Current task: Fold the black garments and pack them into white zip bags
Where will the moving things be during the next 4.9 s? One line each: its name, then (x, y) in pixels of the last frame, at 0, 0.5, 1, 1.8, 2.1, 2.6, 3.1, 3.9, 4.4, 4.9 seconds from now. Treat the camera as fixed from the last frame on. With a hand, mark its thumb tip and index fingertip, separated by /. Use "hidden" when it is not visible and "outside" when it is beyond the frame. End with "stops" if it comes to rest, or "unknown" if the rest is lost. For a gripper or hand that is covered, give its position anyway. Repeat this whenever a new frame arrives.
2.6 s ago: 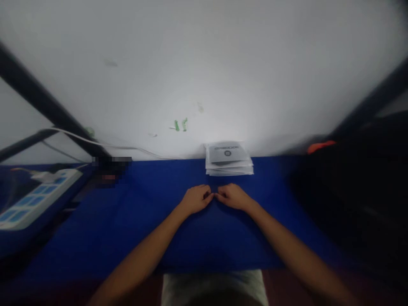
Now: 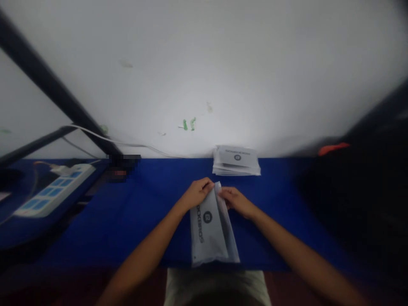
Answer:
white ROCKBROS zip bag: (212, 225) (203, 210) (197, 206) (214, 216) (226, 181) (218, 168) (194, 158) (191, 165) stops
black fabric garment: hidden hidden hidden hidden hidden (227, 186) (220, 198) (228, 216) (237, 211) (235, 212)
left hand: (213, 183)/(211, 190) (199, 176)/(201, 180) (194, 172)/(195, 177) (210, 181)/(211, 183) (207, 175)/(203, 169) (193, 166)/(192, 170) (177, 163)/(177, 165) (180, 169)/(170, 163) (250, 218)/(247, 208) (231, 199)/(222, 199)
right hand: (217, 190)/(217, 197) (213, 198)/(219, 204) (214, 200)/(212, 195) (213, 213)/(209, 204) (232, 181)/(232, 174) (231, 178)/(232, 171) (225, 200)/(222, 190) (231, 207)/(219, 195) (233, 184)/(226, 187) (234, 197)/(224, 188)

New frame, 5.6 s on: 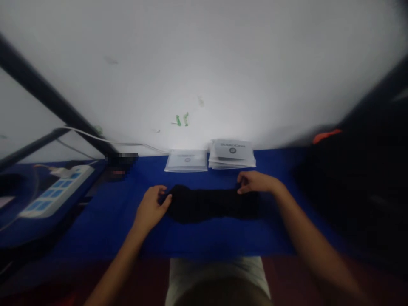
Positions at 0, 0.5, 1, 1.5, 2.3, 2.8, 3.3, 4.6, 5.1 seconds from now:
white ROCKBROS zip bag: (233, 150) (233, 150) (233, 150) (233, 150) (233, 150) (233, 150) hidden (195, 196) (214, 210)
black fabric garment: (212, 205) (214, 198) (214, 195) (212, 198) (216, 216) (212, 212) stops
left hand: (172, 196)/(169, 190) (199, 181)/(202, 181) (201, 189)/(195, 189) (194, 198)/(194, 199) (209, 215)/(215, 197) (214, 213)/(213, 183) (204, 179)/(204, 174) (185, 165)/(182, 172) (203, 174)/(201, 180)
right hand: (240, 194)/(238, 184) (240, 189)/(233, 185) (238, 188)/(237, 183) (246, 195)/(242, 191) (238, 205)/(239, 203) (245, 160)/(243, 162) unknown

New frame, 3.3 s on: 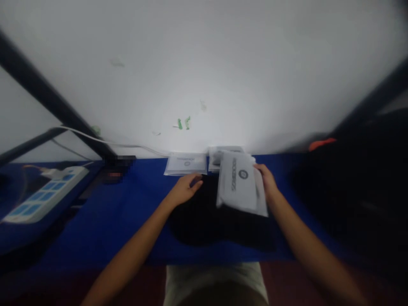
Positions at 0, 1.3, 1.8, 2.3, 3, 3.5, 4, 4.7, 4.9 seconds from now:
white ROCKBROS zip bag: hidden (196, 201) (215, 216) (223, 182) (216, 166) (186, 162) stops
black fabric garment: hidden hidden hidden hidden (228, 188) (228, 205) (226, 205) (236, 209) (233, 202)
left hand: (205, 183)/(204, 178) (186, 169)/(183, 176) (204, 178)/(201, 184) (201, 174)/(197, 169) (204, 180)/(202, 182) (171, 166)/(167, 167) (219, 191)/(218, 185) (254, 208)/(247, 202) (229, 195)/(227, 195)

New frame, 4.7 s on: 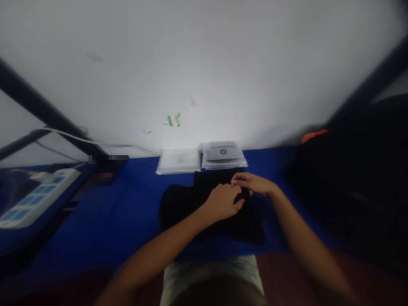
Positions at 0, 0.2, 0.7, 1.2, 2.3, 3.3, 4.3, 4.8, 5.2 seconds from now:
black fabric garment: (229, 205) (225, 198) (208, 204) (210, 204) (215, 202) (212, 211) (209, 208) stops
left hand: (245, 203)/(240, 197) (220, 191)/(219, 191) (161, 199)/(158, 202) (200, 198)/(205, 195) (196, 173)/(193, 177) (185, 234)/(186, 228) (197, 184)/(198, 177) (193, 183)/(192, 185) (185, 171)/(183, 176)
right hand: (231, 181)/(231, 184) (233, 180)/(232, 183) (243, 195)/(238, 187) (224, 211)/(219, 196) (241, 171)/(240, 164) (248, 234)/(249, 229) (241, 166)/(242, 167) (240, 153)/(243, 155) (247, 144)/(250, 147)

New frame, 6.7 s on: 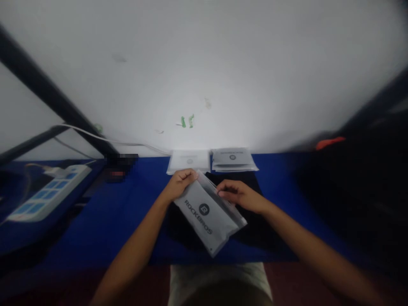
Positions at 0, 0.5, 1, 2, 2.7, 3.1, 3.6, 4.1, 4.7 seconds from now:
white ROCKBROS zip bag: (208, 212) (212, 216) (218, 171) (191, 160) stops
black fabric garment: hidden hidden (232, 176) (233, 198) (235, 206) (245, 213) (219, 204) (219, 209) (223, 208)
left hand: (199, 175)/(194, 183) (202, 175)/(200, 182) (201, 179)/(200, 182) (174, 164)/(171, 165) (228, 201)/(229, 193) (270, 219)/(261, 208) (183, 189)/(187, 182) (176, 206)/(171, 203) (204, 182)/(208, 182)
right hand: (220, 195)/(217, 194) (218, 214)/(216, 211) (227, 173)/(226, 167) (241, 196)/(230, 186) (247, 194)/(243, 190) (252, 181)/(247, 186) (258, 199)/(252, 187) (257, 204)/(253, 193) (256, 186)/(252, 184)

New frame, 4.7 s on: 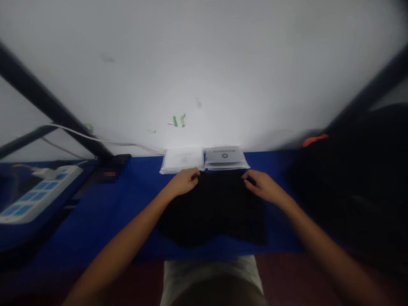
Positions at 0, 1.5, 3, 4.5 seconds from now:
white ROCKBROS zip bag: (225, 156) (225, 156) (231, 153) (206, 195)
left hand: (196, 180)/(199, 180) (178, 195)/(172, 196) (203, 190)/(204, 178) (194, 166)/(191, 172)
right hand: (246, 182)/(243, 181) (243, 195)/(246, 197) (252, 150)/(254, 149) (228, 186)/(234, 189)

